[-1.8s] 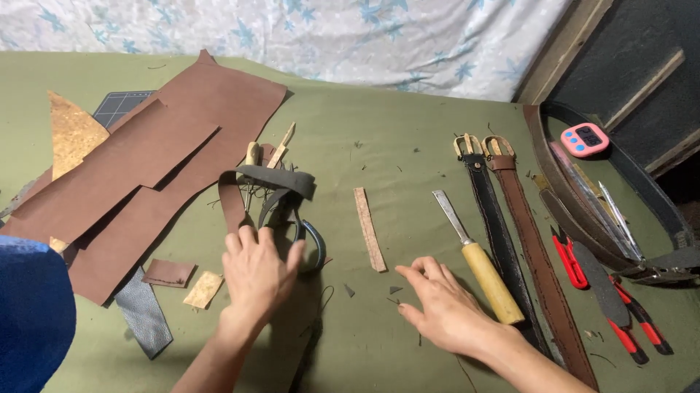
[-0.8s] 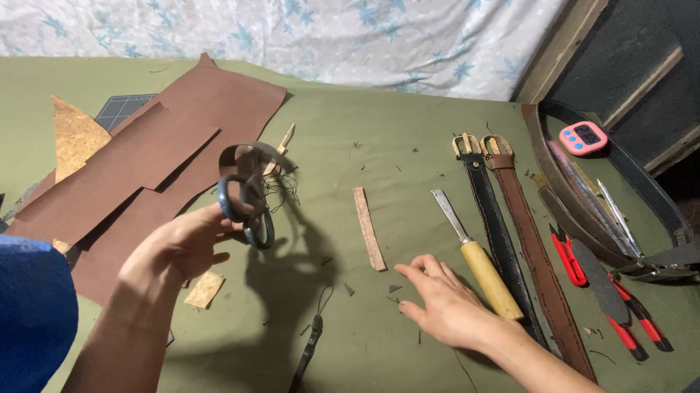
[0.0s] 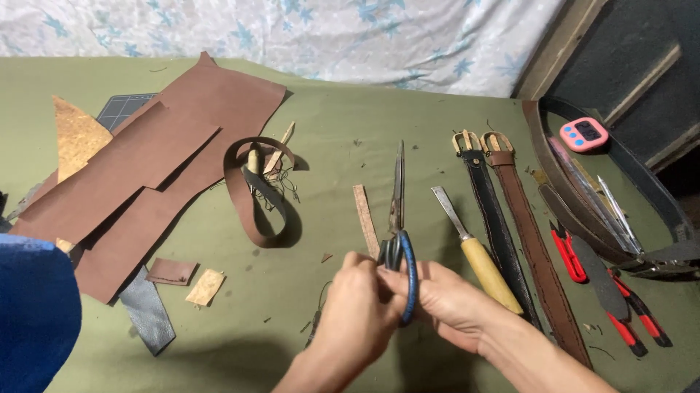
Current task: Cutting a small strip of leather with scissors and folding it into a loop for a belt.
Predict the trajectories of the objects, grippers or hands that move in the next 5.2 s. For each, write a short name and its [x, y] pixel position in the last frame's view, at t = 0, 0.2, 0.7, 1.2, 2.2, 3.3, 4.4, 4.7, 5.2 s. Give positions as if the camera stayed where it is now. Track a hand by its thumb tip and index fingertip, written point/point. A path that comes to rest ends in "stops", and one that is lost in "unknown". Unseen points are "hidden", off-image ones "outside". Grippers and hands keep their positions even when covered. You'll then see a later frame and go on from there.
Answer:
large scissors with black and blue handles: [396, 235] [416, 228] [412, 241] [419, 238] [452, 151] [374, 243] [392, 243] stops
small tan leather strip: [366, 225] [366, 225] [364, 220] [341, 202] [368, 159] [308, 124] [340, 139] stops
left hand: [396, 293]/[384, 294] [401, 281]/[402, 267] [369, 245]/[353, 247] [345, 231]/[338, 231] [379, 185]/[376, 186] [325, 157]/[319, 151] [350, 168]/[346, 161] stops
right hand: [375, 271]/[377, 285] [400, 272]/[398, 262] [414, 284]/[414, 284] [414, 288]/[413, 285] [385, 200]/[404, 201] [381, 250]/[367, 298] [380, 272]/[395, 301] [383, 275]/[399, 304] [383, 278]/[404, 311]

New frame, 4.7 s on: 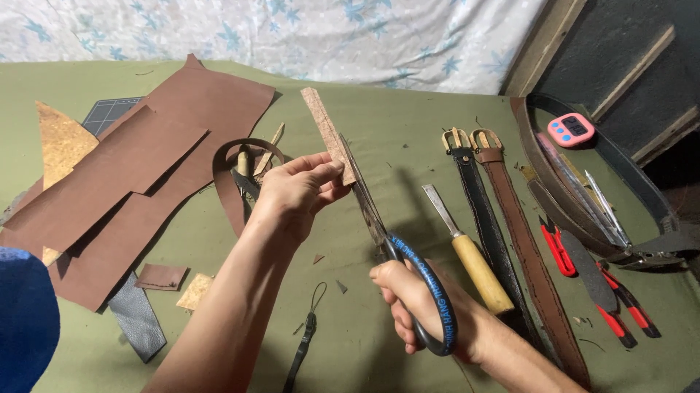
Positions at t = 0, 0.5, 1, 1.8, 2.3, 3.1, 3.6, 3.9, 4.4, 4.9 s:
small tan leather strip: [329, 136] [327, 132] [326, 133] [336, 141] [337, 145] [330, 148] [338, 156] [336, 152] [332, 157] [337, 165]
left hand: [341, 166]/[336, 160] [340, 164]/[333, 156] [337, 166]/[332, 158] [345, 172]/[344, 164] [346, 173]/[342, 163] [337, 168]/[335, 164] [344, 173]/[338, 168] [343, 171]/[339, 168] [335, 169]/[333, 175] [342, 177]/[342, 185]
right hand: [373, 272]/[390, 301] [373, 275]/[395, 307] [369, 272]/[393, 311] [369, 259]/[388, 301] [367, 262]/[391, 308] [368, 263]/[384, 310] [367, 261]/[395, 306] [369, 268]/[401, 313] [367, 268]/[389, 314] [365, 266]/[393, 311]

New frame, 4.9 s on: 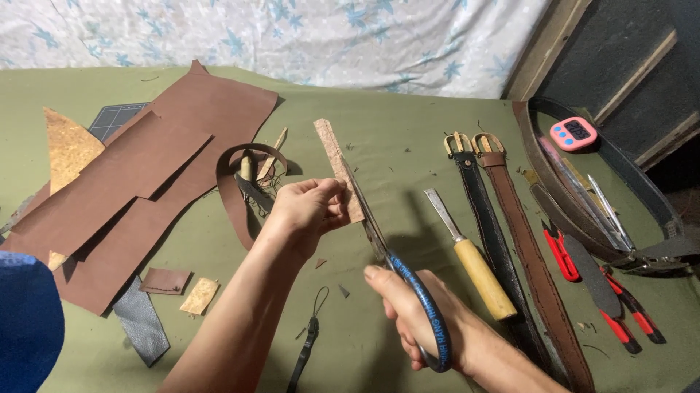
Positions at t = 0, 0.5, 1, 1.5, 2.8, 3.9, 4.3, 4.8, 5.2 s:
small tan leather strip: [339, 170] [341, 166] [345, 173] [347, 176] [348, 181] stops
right hand: [367, 271]/[395, 316] [366, 274]/[397, 323] [367, 262]/[379, 312] [365, 271]/[393, 319] [366, 270]/[394, 319] [366, 269]/[391, 318] [366, 272]/[397, 323] [368, 267]/[390, 322] [374, 251]/[379, 312]

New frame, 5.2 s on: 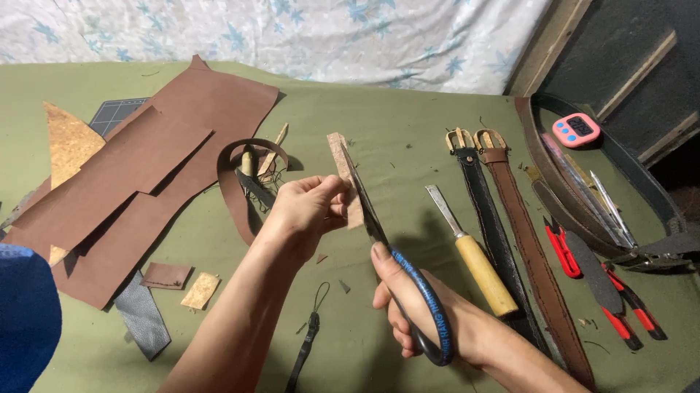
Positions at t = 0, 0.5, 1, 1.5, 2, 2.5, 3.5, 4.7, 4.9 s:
small tan leather strip: [347, 180] [351, 181] [350, 183] [351, 182] [348, 183] [353, 186] [353, 187] [357, 198] [360, 200]
right hand: [375, 246]/[379, 307] [375, 246]/[379, 308] [372, 242]/[392, 308] [367, 249]/[394, 313] [372, 245]/[386, 311] [371, 240]/[390, 309] [375, 240]/[377, 308] stops

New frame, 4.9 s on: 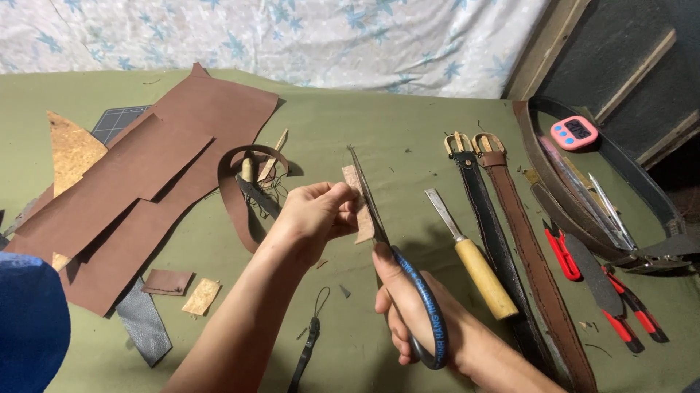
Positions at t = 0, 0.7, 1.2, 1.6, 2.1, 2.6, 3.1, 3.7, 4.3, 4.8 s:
small tan leather strip: [360, 205] [361, 213] [355, 214] [363, 222] [363, 222] [358, 224] [362, 224] [362, 228] [364, 229] [351, 199]
left hand: [353, 193]/[352, 201] [354, 191]/[354, 197] [342, 185]/[342, 193] [349, 194]/[346, 203] [348, 192]/[349, 200] [346, 184]/[353, 193] [348, 191]/[350, 199] [353, 186]/[349, 198] [356, 197]/[354, 206] [312, 161]/[299, 178]
right hand: [376, 242]/[380, 311] [371, 248]/[391, 319] [369, 253]/[378, 318] [372, 253]/[378, 314] [370, 249]/[386, 320] [369, 246]/[389, 322] [376, 245]/[379, 317] [371, 248]/[386, 323] [372, 244]/[383, 318] [376, 249]/[387, 291]

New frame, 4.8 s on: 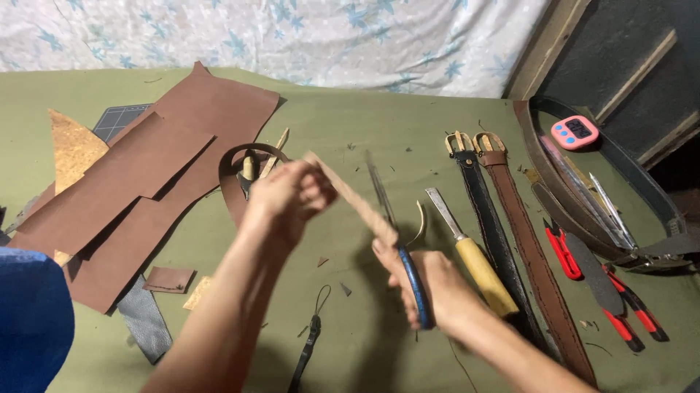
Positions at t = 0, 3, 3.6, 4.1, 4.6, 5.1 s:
small tan leather strip: [352, 198] [315, 139] [334, 149] [345, 150] [357, 134] [342, 130]
thin tan leather offcut sliver: [420, 226] [381, 254] stops
left hand: [314, 159]/[300, 176] [317, 144]/[309, 148] [317, 153]/[314, 142] [329, 162]/[334, 147] [324, 147]/[339, 146] [323, 156]/[324, 134]

